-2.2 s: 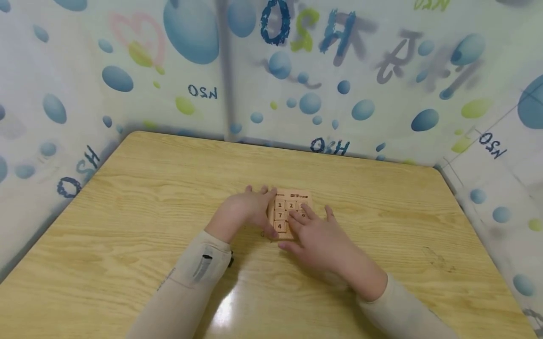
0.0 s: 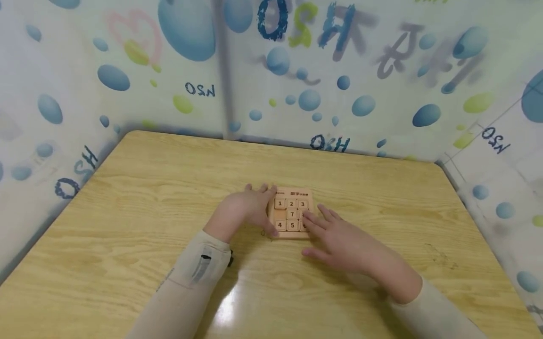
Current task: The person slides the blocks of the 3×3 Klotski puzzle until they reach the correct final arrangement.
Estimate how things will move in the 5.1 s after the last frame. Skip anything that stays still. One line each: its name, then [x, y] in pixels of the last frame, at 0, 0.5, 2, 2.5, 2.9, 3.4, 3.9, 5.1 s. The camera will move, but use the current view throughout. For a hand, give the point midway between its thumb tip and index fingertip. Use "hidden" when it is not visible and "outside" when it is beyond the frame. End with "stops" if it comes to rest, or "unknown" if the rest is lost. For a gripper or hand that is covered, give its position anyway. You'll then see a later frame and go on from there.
right hand: [297, 236] [280, 247] [300, 239] [298, 241] [299, 240] [301, 239] [305, 242] [301, 241]

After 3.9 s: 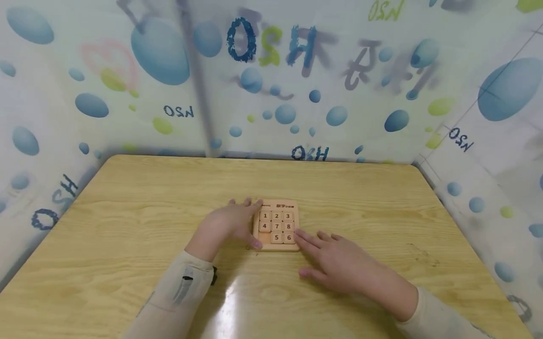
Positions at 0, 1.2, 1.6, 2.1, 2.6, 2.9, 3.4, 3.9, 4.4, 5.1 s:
wooden number 5 tile: [277, 237] [277, 237] [277, 237] [264, 238] stops
wooden number 6 tile: [288, 237] [288, 237] [289, 237] [276, 238] [276, 237] [276, 237] [276, 237] [276, 237] [276, 226] [276, 226]
wooden number 7 tile: [277, 226] [277, 226] [277, 226] [277, 226] [277, 226] [276, 226] [288, 226] stops
wooden number 8 tile: [288, 227] [288, 227] [288, 227] [288, 227] [289, 237] [289, 237] [288, 237] [287, 237] [286, 237] [277, 237]
right hand: [290, 253] [286, 252] [286, 256] [272, 251] [283, 254] [274, 246] [280, 243] [270, 254] [276, 247] [284, 236]

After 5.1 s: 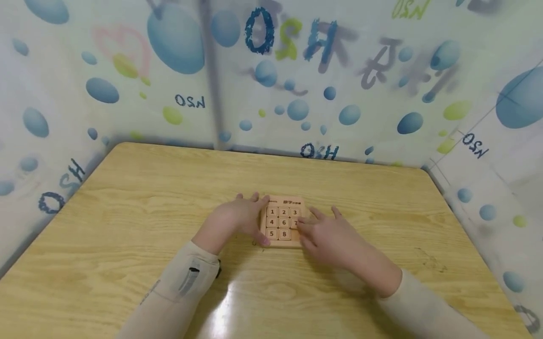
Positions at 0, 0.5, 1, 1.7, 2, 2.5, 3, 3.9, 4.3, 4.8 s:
wooden number 4 tile: [271, 222] [271, 222] [271, 222] [271, 222] [271, 222] [271, 222] [272, 222] [272, 233] stops
wooden number 5 tile: [271, 234] [271, 234] [271, 234] [271, 234] [271, 234] [282, 234] [283, 234] [283, 234] [283, 234] [283, 228]
wooden number 6 tile: [283, 222] [285, 222] [296, 222] stops
wooden number 8 tile: [284, 234] [284, 234] [284, 234] [284, 233] [284, 225] [274, 222] stops
right hand: [292, 233] [282, 236] [291, 238] [274, 246] [277, 239] [270, 248] [263, 242] [271, 245] [276, 238] [268, 241]

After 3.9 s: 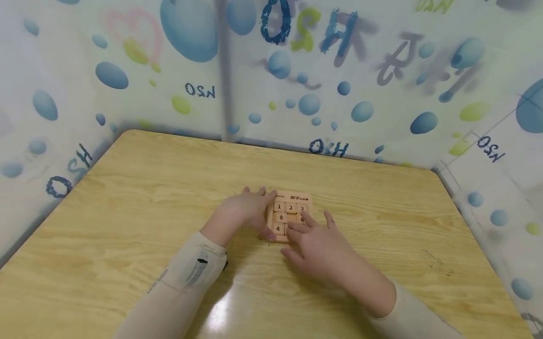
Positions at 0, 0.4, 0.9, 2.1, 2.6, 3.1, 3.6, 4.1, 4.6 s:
wooden number 5 tile: [289, 230] [289, 230] [290, 223] [291, 218] stops
wooden number 7 tile: [303, 230] [303, 230] [303, 230] [303, 230] [303, 230] [303, 230] [303, 230] [292, 229] [291, 230]
right hand: [277, 240] [282, 234] [275, 236] [294, 242] [298, 246] [278, 239] [292, 244] [288, 239] [298, 242]

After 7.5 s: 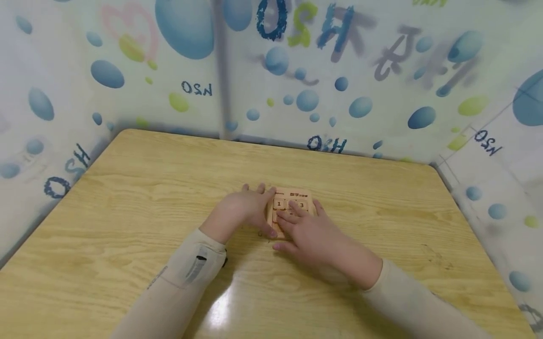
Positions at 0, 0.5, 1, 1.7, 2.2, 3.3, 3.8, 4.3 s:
wooden number 5 tile: hidden [302, 216] [302, 216] [303, 217] [303, 217] [291, 215] stops
wooden number 6 tile: hidden hidden hidden hidden hidden [302, 227] [302, 214] [306, 218]
wooden number 7 tile: hidden [291, 226] [282, 226] stops
wooden number 8 tile: [287, 214] [287, 214] [287, 214] [290, 223] stops
right hand: [269, 233] [290, 241] [280, 243] unknown

